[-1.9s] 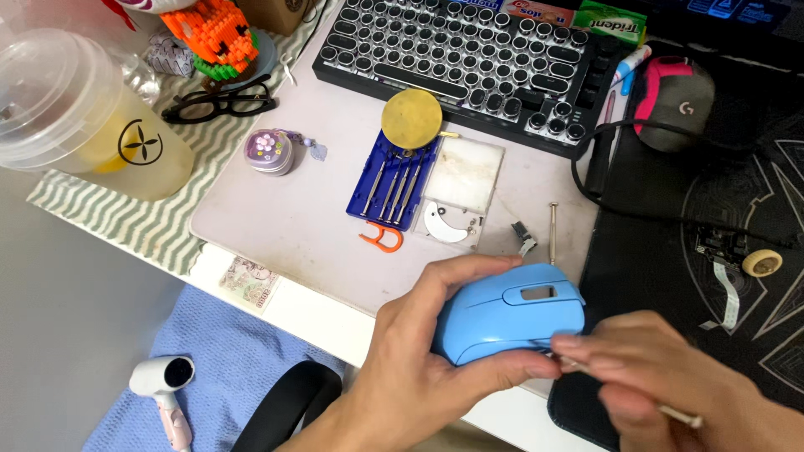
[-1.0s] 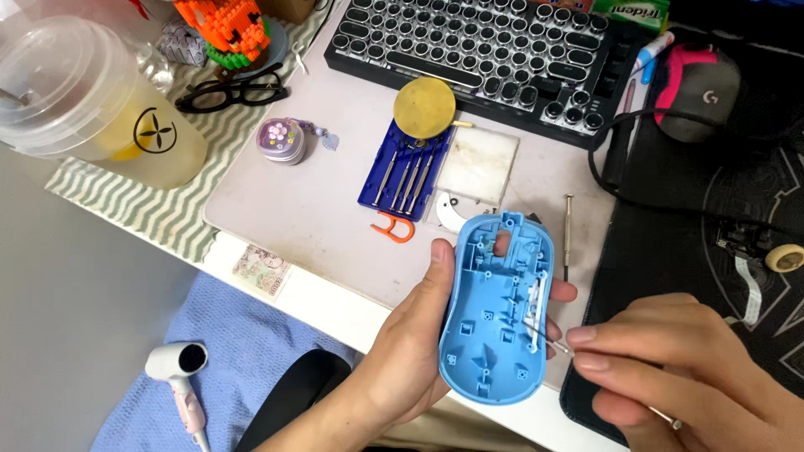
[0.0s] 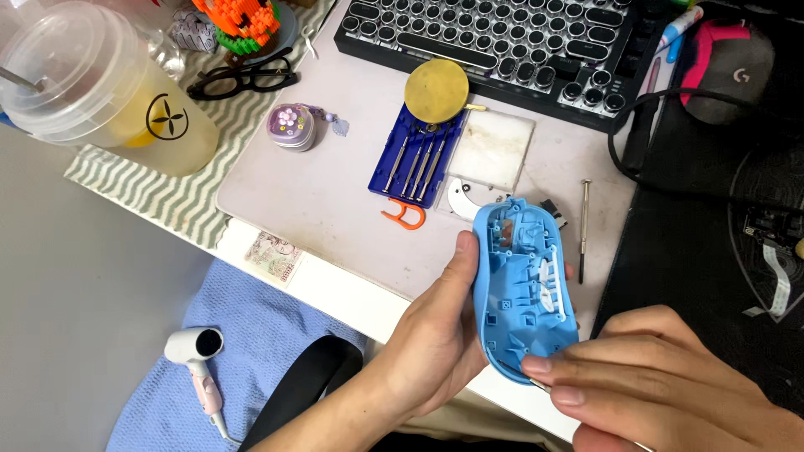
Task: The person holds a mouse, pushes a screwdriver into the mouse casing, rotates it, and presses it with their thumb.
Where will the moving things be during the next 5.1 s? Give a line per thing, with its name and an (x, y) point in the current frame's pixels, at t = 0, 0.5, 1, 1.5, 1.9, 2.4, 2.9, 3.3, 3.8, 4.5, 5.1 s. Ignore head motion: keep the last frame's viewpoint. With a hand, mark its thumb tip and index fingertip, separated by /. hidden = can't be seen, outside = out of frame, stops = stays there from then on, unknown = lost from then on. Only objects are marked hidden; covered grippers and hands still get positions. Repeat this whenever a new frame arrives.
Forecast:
light blue mouse shell: (524, 291) (507, 274) (473, 266) (475, 262) (474, 263) (498, 268) (482, 261) (480, 276) (470, 288) (480, 310) (462, 296)
thin silver precision screwdriver: (575, 407) (571, 403) (553, 404) (560, 400) (588, 394) (603, 387) (609, 387) (654, 373) (652, 404) (606, 430) (698, 362)
left hand: (467, 235)/(556, 238) (448, 234)/(545, 250) (407, 261)/(488, 228) (411, 254)/(495, 222) (413, 267)/(474, 223) (453, 269)/(508, 230) (423, 259)/(499, 226) (462, 257)/(472, 211) (442, 281)/(454, 219) (434, 311)/(464, 228) (395, 279)/(461, 219)
right hand: (561, 437)/(545, 379) (555, 431)/(543, 397) (543, 404)/(540, 392) (542, 430)/(541, 393) (541, 423)/(533, 389) (602, 370)/(557, 383) (566, 386)/(549, 368) (673, 373)/(607, 360) (647, 403)/(603, 373) outside/(584, 412) (747, 354)/(669, 348)

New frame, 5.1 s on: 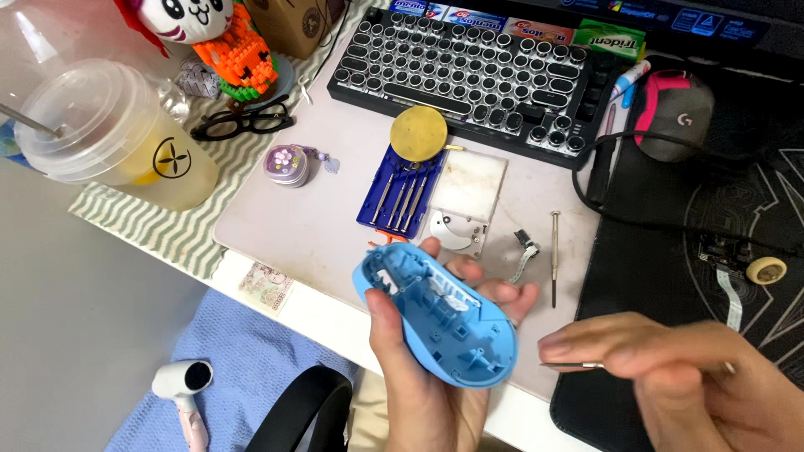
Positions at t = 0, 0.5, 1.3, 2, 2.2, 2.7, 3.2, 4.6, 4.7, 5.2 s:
light blue mouse shell: (436, 314) (455, 321) (462, 299) (475, 279) (467, 280) (464, 291) (479, 302) (470, 290) stops
thin silver precision screwdriver: (638, 367) (604, 404) (597, 399) (622, 385) (609, 389) (649, 367) (595, 391) (576, 393) (577, 392) (580, 386)
left hand: (374, 299)/(435, 243) (390, 284)/(474, 245) (409, 260)/(482, 236) (418, 244)/(483, 216) (408, 248)/(474, 220) (408, 247)/(503, 222) (439, 241)/(539, 253) (416, 237)/(504, 245) (414, 239)/(500, 245) (415, 237)/(493, 247)
right hand: (675, 357)/(615, 355) (626, 408)/(566, 396) (608, 379)/(555, 394) (643, 367)/(580, 372) (623, 396)/(576, 375) (672, 373)/(608, 358) (602, 393)/(546, 389) (563, 421)/(542, 382) (558, 418)/(546, 381) (584, 385)/(546, 374)

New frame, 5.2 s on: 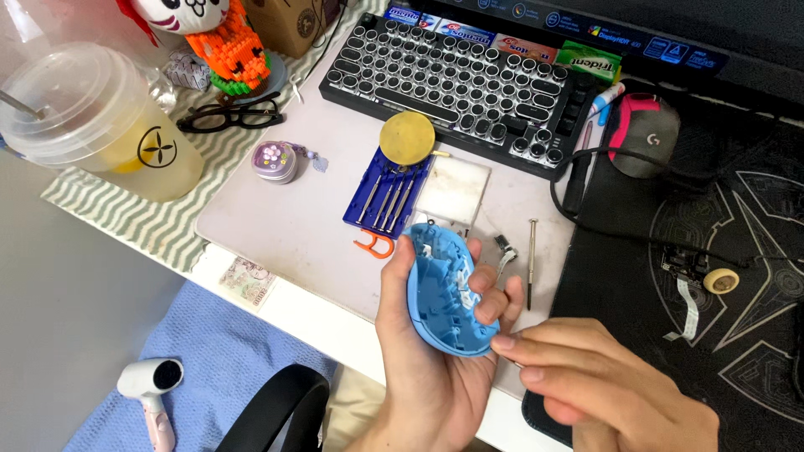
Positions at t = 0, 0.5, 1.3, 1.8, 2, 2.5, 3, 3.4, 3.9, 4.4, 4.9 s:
light blue mouse shell: (451, 289) (426, 297) (456, 312) (464, 332) (460, 338) (499, 303) (495, 333) (503, 335) (511, 391) (529, 409) (519, 404)
thin silver precision screwdriver: (553, 385) (603, 378) (553, 349) (583, 377) (583, 390) (586, 354) (606, 363) (615, 357) (631, 360) (645, 391) (633, 384)
left hand: (401, 240)/(475, 252) (378, 254)/(478, 227) (423, 262)/(451, 236) (398, 272)/(451, 278) (391, 281)/(449, 286) (495, 301)/(509, 249) (510, 365)/(527, 298) (522, 371)/(524, 292) (511, 351)/(547, 409) (526, 380)/(561, 394) (530, 390)/(569, 415)
right hand: (556, 384)/(521, 373) (639, 387)/(578, 376) (527, 359)/(487, 325) (554, 368)/(508, 325) (553, 375)/(509, 327) (576, 315)/(544, 278) (572, 365)/(525, 316) (581, 351)/(536, 311) (581, 330)/(527, 319) (583, 350)/(519, 338) (572, 346)/(505, 344)

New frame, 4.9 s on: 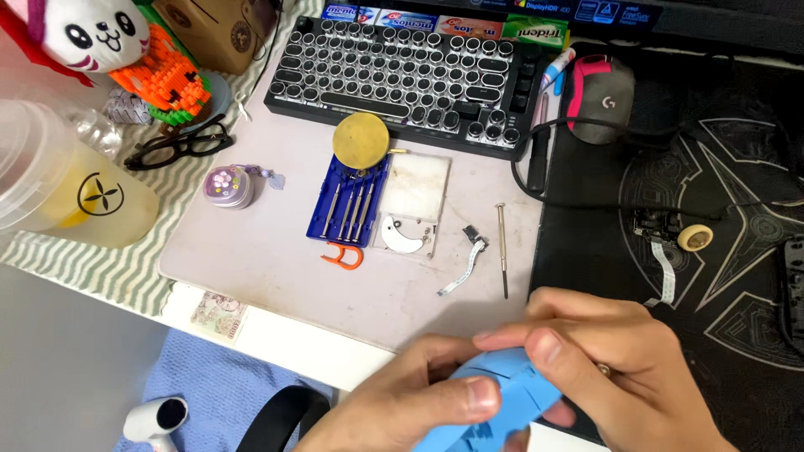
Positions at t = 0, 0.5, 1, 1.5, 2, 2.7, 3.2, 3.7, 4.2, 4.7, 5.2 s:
light blue mouse shell: (492, 404) (468, 378) (482, 383) (479, 393) (471, 382) (457, 382) (457, 375) (460, 383) (455, 379) (451, 368) (451, 373)
thin silver precision screwdriver: (602, 368) (671, 337) (612, 352) (592, 336) (566, 321) (565, 328) (590, 337) (579, 346) (559, 318) (593, 355) (567, 348)
left hand: (495, 392)/(549, 405) (443, 346)/(529, 340) (468, 359)/(549, 346) (484, 364)/(552, 367) (479, 342)/(540, 368) (481, 367)/(521, 356) (437, 331)/(521, 359) (448, 356)/(524, 372) (453, 354)/(516, 372) (426, 322)/(513, 339) (436, 329)/(508, 362)
right hand: (536, 338)/(474, 343) (752, 359)/(637, 334) (597, 363)/(569, 337) (569, 348)/(537, 334) (540, 317)/(508, 314) (539, 339)/(508, 330) (568, 320)/(540, 315) (553, 327)/(530, 327) (536, 318)/(515, 312) (558, 334)/(524, 328) (541, 325)/(522, 317)

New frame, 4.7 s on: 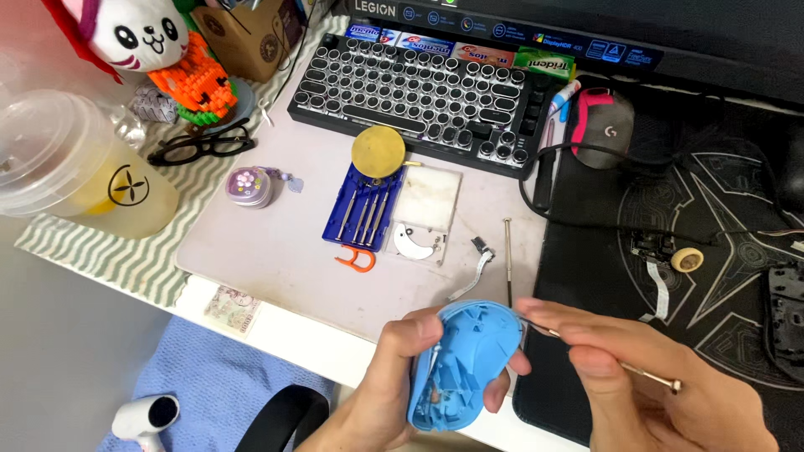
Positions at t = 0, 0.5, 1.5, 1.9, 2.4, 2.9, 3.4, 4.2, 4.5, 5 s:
light blue mouse shell: (462, 364) (463, 368) (462, 364) (464, 367) (464, 349) (557, 223) (587, 221) (583, 239) (580, 241) (574, 247)
thin silver precision screwdriver: (597, 353) (573, 345) (583, 364) (582, 368) (580, 338) (696, 233) (700, 256) (722, 250) (714, 241) (707, 227)
left hand: (442, 319)/(519, 341) (453, 325)/(515, 362) (438, 329)/(508, 336) (441, 336)/(514, 335) (456, 321)/(515, 324) (559, 184)/(602, 224) (586, 186)/(633, 215) (584, 191)/(619, 267) (597, 196)/(612, 260) (597, 206)/(607, 259)
right hand: (566, 334)/(534, 328) (550, 324)/(532, 316) (578, 349)/(551, 343) (559, 347)/(530, 338) (559, 316)/(535, 321) (678, 207)/(653, 203) (673, 219)/(652, 213) (694, 223)/(669, 223) (686, 220)/(666, 217) (678, 217)/(650, 220)

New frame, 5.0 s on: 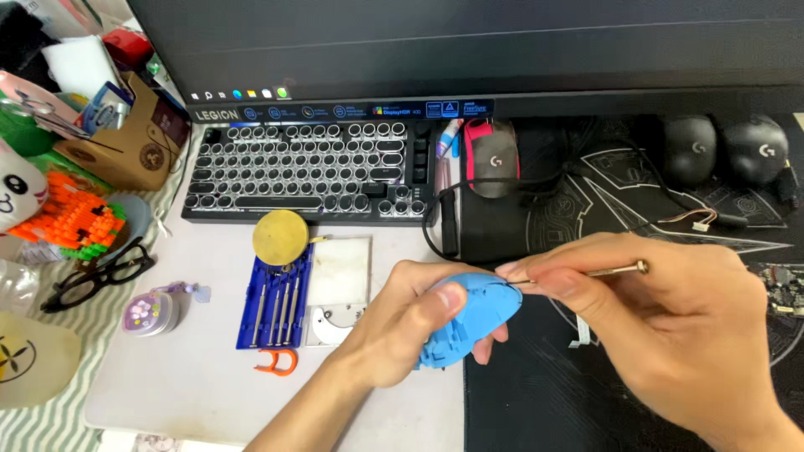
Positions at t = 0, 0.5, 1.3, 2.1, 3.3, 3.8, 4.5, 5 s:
light blue mouse shell: (465, 319) (458, 315) (473, 329) (475, 327) (473, 338) (499, 336) (472, 340) (478, 350)
thin silver precision screwdriver: (574, 275) (571, 283) (584, 304) (598, 285) (601, 310) (585, 262) (557, 302) (562, 307)
left hand: (463, 283)/(510, 312) (456, 285)/(495, 332) (454, 271)/(528, 327) (441, 247)/(545, 317) (423, 259)/(550, 328) (434, 249)/(544, 262) (453, 292)/(517, 296) (443, 272)/(527, 312)
right hand: (546, 271)/(525, 276) (542, 273)/(527, 281) (547, 277)/(536, 278) (573, 269)/(555, 266) (568, 307)/(533, 281) (563, 241)/(524, 239) (495, 284)/(486, 268) (495, 285)/(483, 274)

